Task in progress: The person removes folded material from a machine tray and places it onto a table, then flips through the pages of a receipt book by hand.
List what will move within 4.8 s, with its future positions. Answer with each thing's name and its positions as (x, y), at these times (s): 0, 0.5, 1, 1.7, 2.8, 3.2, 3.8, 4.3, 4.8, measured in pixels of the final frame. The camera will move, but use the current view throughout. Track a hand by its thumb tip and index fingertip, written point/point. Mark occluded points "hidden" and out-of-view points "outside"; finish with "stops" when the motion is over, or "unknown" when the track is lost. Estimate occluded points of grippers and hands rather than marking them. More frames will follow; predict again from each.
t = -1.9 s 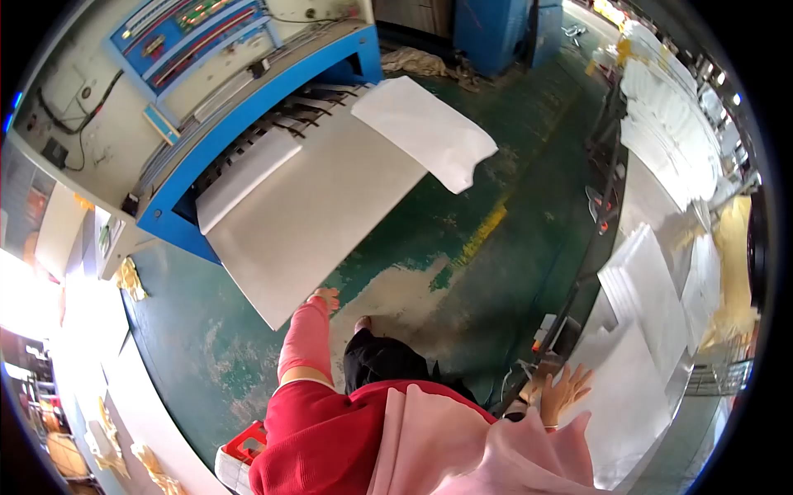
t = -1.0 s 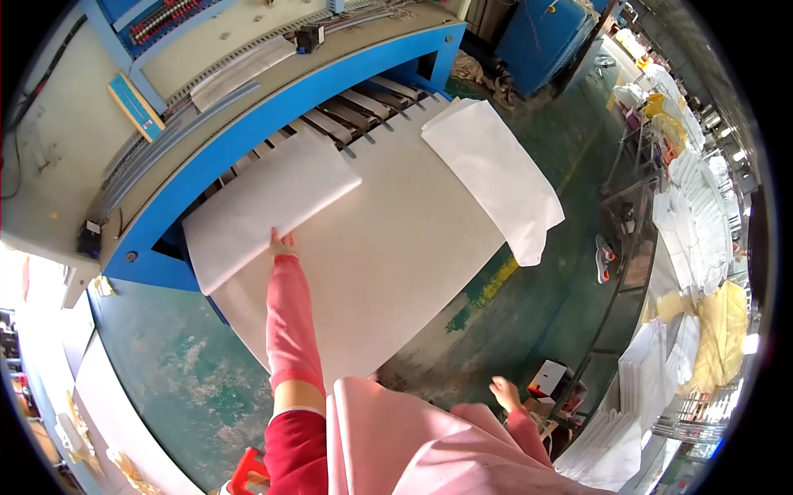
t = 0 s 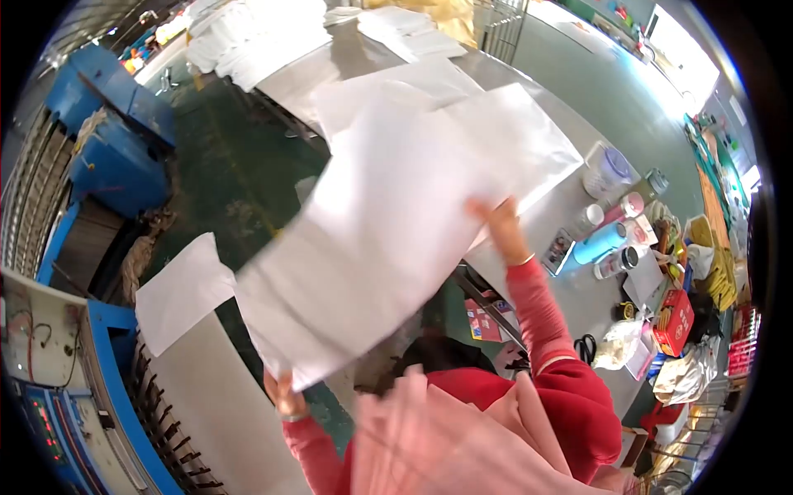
folded white cloth: (372, 235) (491, 157) (460, 179) hidden hidden hidden hidden hidden hidden
left hand: (287, 376)/(272, 348) (457, 230)/(447, 227) (382, 397)/(375, 397) outside outside unknown
right hand: (470, 202)/(468, 191) (566, 157)/(585, 159) (426, 223)/(423, 195) outside/(363, 490) outside outside outside outside outside

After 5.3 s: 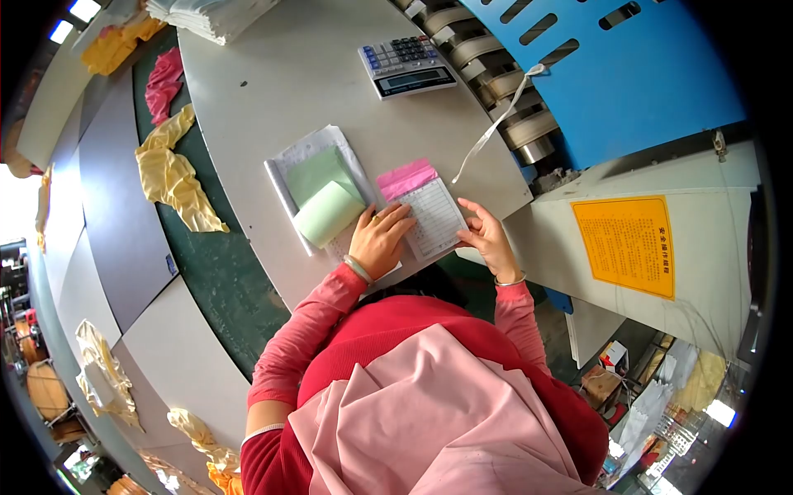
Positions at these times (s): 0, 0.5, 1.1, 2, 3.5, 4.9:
left hand: (398, 241)/(411, 218) (408, 237)/(411, 222) (371, 178)/(370, 175) (383, 184)/(379, 181) (381, 189)/(382, 186) (417, 233)/(415, 209)
right hand: (458, 232)/(458, 201) (451, 224)/(456, 199) (467, 211)/(458, 200) stops

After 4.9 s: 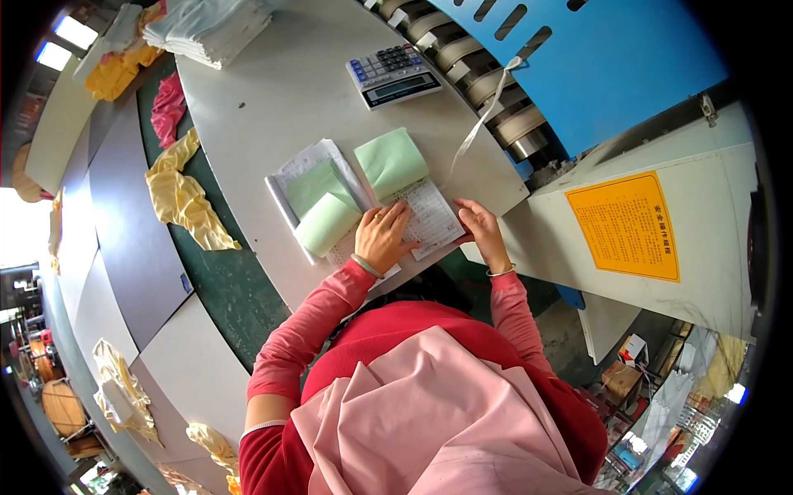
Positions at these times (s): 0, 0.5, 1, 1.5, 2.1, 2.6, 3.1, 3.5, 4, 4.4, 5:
small receipt book with pink binding: (414, 203) (413, 202) (414, 200) (412, 198) (411, 197) (410, 195) (410, 195) (406, 193) stops
left hand: (413, 236)/(408, 213) (393, 203)/(392, 201) (414, 239)/(407, 214) (380, 186)/(377, 173) (412, 235)/(407, 209) (377, 192)/(375, 187) (418, 239)/(408, 200) (371, 174)/(358, 158) (414, 242)/(407, 204) (412, 230)/(407, 209) (410, 232)/(407, 203)

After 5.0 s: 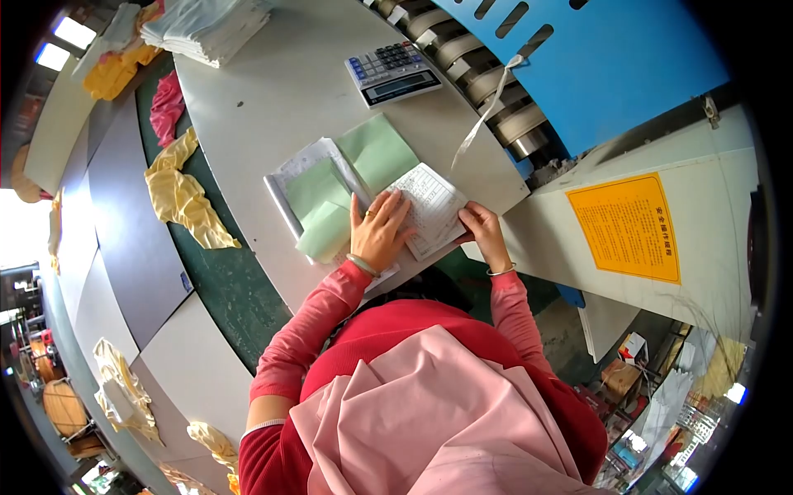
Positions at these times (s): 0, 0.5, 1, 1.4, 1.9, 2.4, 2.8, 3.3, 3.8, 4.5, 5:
left hand: (410, 231)/(407, 202) (416, 240)/(409, 208) (417, 231)/(413, 212) (378, 201)/(385, 172) (396, 231)/(402, 215) (419, 248)/(416, 208) (410, 234)/(420, 180) (366, 167)/(349, 138) (411, 240)/(404, 213) (415, 255)/(408, 217) (418, 261)/(413, 217)

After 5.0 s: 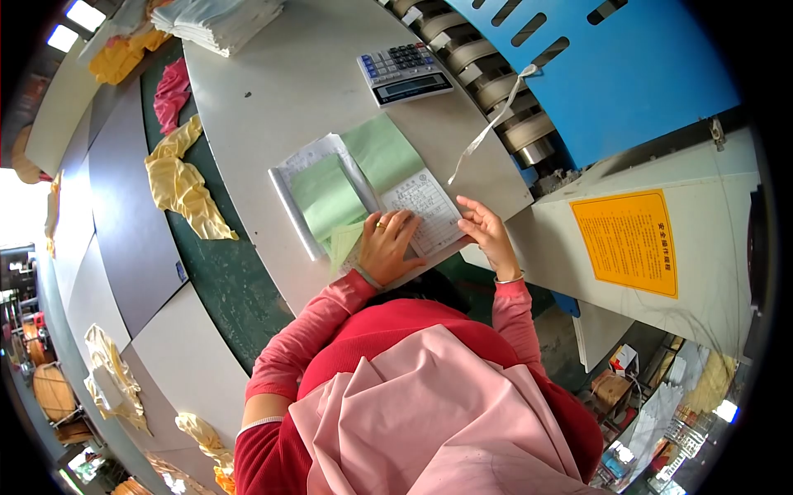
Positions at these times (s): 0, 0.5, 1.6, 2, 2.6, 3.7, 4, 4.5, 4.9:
left hand: (421, 263)/(418, 219) (409, 246)/(424, 224) (404, 230)/(415, 216) (397, 206)/(395, 192) (411, 238)/(418, 225) (404, 246)/(414, 230) (404, 246)/(414, 229) (408, 244)/(399, 210) (397, 230)/(394, 227)
right hand: (460, 222)/(458, 200) (462, 217)/(460, 195) (465, 219)/(465, 215) (420, 218)/(417, 198) (449, 251)/(447, 242) (461, 230)/(461, 234) (460, 232)/(460, 233) (458, 235)/(456, 230) (460, 227)/(455, 230)

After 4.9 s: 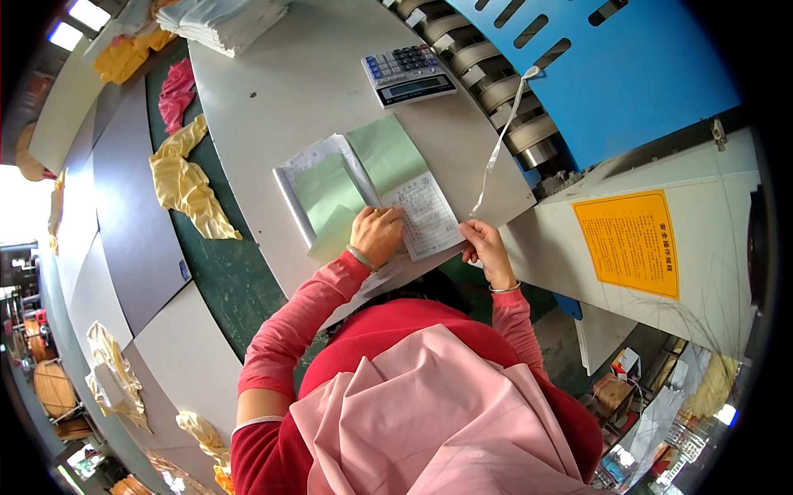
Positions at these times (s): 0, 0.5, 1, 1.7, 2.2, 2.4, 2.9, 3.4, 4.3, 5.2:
left hand: (399, 230)/(397, 227) (380, 186)/(379, 183) (367, 179)/(361, 164) (368, 183)/(361, 167) (418, 257)/(410, 225) (401, 226)/(398, 214) (377, 185)/(367, 173) (392, 198)/(388, 203) (362, 183)/(353, 162) (397, 226)/(401, 210)
right hand: (462, 227)/(458, 230) (465, 227)/(458, 228) (459, 234)/(457, 226) (456, 226)/(454, 223) (450, 227)/(455, 222) (449, 225)/(453, 220) (456, 230)/(453, 221) (454, 233)/(456, 207) (457, 232)/(461, 214) (447, 226)/(454, 212)

